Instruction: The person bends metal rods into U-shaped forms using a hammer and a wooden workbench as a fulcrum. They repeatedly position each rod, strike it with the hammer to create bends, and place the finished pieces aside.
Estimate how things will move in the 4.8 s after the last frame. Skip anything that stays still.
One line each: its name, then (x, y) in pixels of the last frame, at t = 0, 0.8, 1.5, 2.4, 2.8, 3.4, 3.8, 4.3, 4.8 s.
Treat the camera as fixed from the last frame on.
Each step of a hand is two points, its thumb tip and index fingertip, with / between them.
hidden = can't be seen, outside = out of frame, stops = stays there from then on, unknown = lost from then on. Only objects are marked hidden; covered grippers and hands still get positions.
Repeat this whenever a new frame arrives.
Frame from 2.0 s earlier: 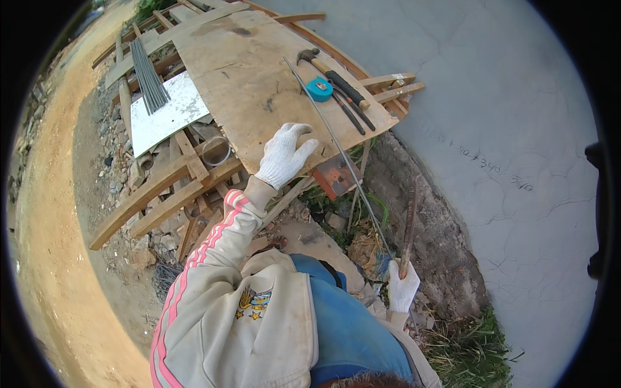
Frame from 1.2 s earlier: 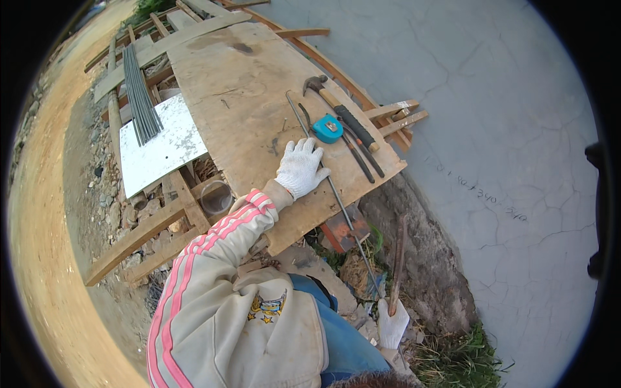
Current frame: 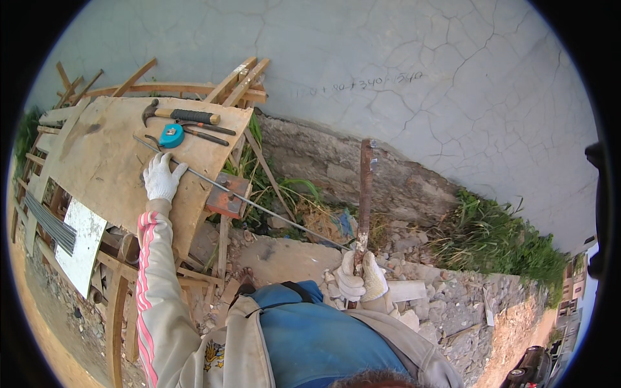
thin steel rod: (231, 192) (253, 198) (260, 204) (263, 200) (262, 202) (264, 206) (244, 235) (213, 274) (226, 244)
rusty rebar bending bar: (364, 218) (310, 185) (303, 172) (306, 171) (305, 176) (322, 174) (324, 207) (304, 239) (307, 239)
left hand: (184, 165)/(168, 156) (186, 164)/(166, 154) (187, 164)/(165, 153) (353, 243)/(363, 251) (347, 247)/(360, 261) (333, 262)/(342, 277) (273, 300)/(282, 310) (206, 336)/(216, 333) (216, 337)/(222, 332)
right hand: (370, 252)/(350, 272) (319, 193)/(336, 186) (308, 177)/(321, 166) (310, 177)/(323, 166) (309, 180)/(320, 172) (351, 178)/(360, 174) (347, 231)/(358, 229) (329, 277)/(345, 278) (351, 297)/(360, 297)

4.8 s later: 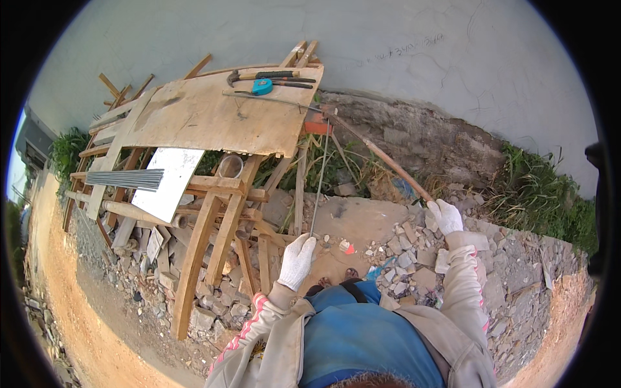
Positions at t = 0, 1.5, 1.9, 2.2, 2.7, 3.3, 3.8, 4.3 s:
thin steel rod: (326, 144) (315, 137) (322, 129) (230, 95) (197, 41) (298, 119) (302, 116) (304, 114)
rusty rebar bending bar: (384, 157) (373, 172) (383, 132) (410, 115) (395, 39) (373, 102) (353, 102) (352, 105)
left hand: (313, 239)/(318, 238) (274, 227)/(275, 228) (295, 211)/(294, 208) (211, 230)/(210, 226) (157, 285)/(169, 282) (239, 219)/(237, 215) (259, 206)/(251, 203) (299, 120)/(293, 121)
right hand: (429, 203)/(435, 208) (402, 234)/(412, 243) (403, 217)/(410, 223) (373, 188)/(377, 194) (367, 98)/(368, 88) (393, 158)/(395, 159) (385, 133)/(390, 131) (382, 142)/(388, 142)

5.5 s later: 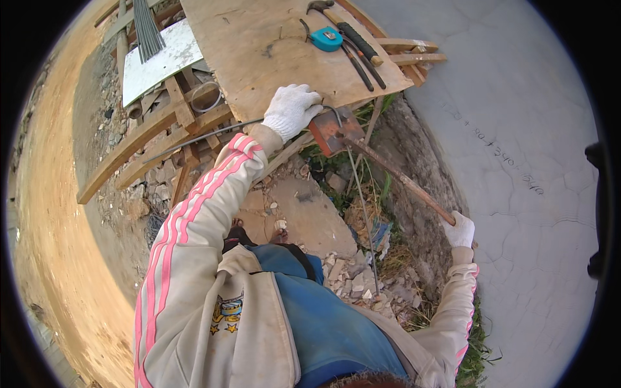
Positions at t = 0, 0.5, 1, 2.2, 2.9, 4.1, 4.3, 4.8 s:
thin steel rod: (332, 109) (331, 108) (336, 109) (337, 115) (338, 118) (341, 118) (334, 117) (390, 17)
rusty rebar bending bar: (405, 180) (408, 175) (412, 184) (366, 227) (335, 229) (315, 221) (327, 222) (369, 181)
left hand: (320, 109)/(316, 104) (320, 109)/(315, 104) (324, 108)/(319, 102) (300, 151)/(315, 115) (250, 180)/(248, 185) (251, 159)/(259, 157) (260, 165)/(267, 163) (262, 124)/(278, 132)
right hand: (441, 217)/(452, 222) (449, 199)/(456, 201) (445, 213)/(452, 218) (354, 291)/(359, 302) (301, 292)/(305, 305) (276, 280)/(284, 293) (289, 280)/(295, 293) (275, 212)/(283, 196)

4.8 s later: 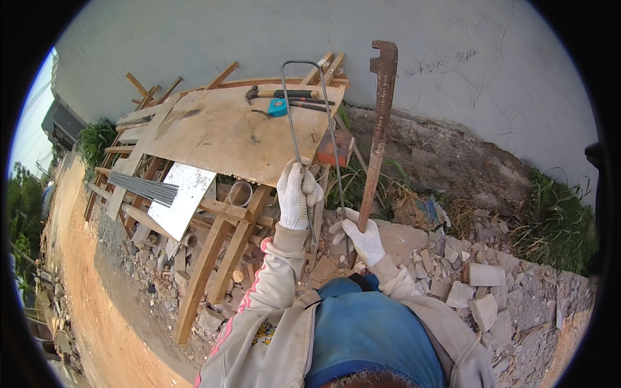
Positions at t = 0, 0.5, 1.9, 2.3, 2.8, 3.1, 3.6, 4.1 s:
thin steel rod: (301, 62) (286, 114) (256, 125) stops
rusty rebar bending bar: (376, 150) (370, 135) (321, 125) (331, 122) (381, 118) (406, 154) (409, 143) (407, 144)
left hand: (295, 166)/(308, 164) (328, 180)/(335, 183) (296, 135)/(276, 130) (300, 133)/(279, 126) (301, 133)/(278, 125) (300, 132)/(276, 125) (300, 133)/(276, 125) (299, 133)/(271, 124)
right hand: (346, 220)/(342, 210) (371, 182)/(367, 178) (349, 153)/(354, 155) (351, 154)/(356, 156) (408, 149)/(416, 151) (439, 164)/(450, 163) (435, 132)/(443, 126) (430, 126)/(439, 125)

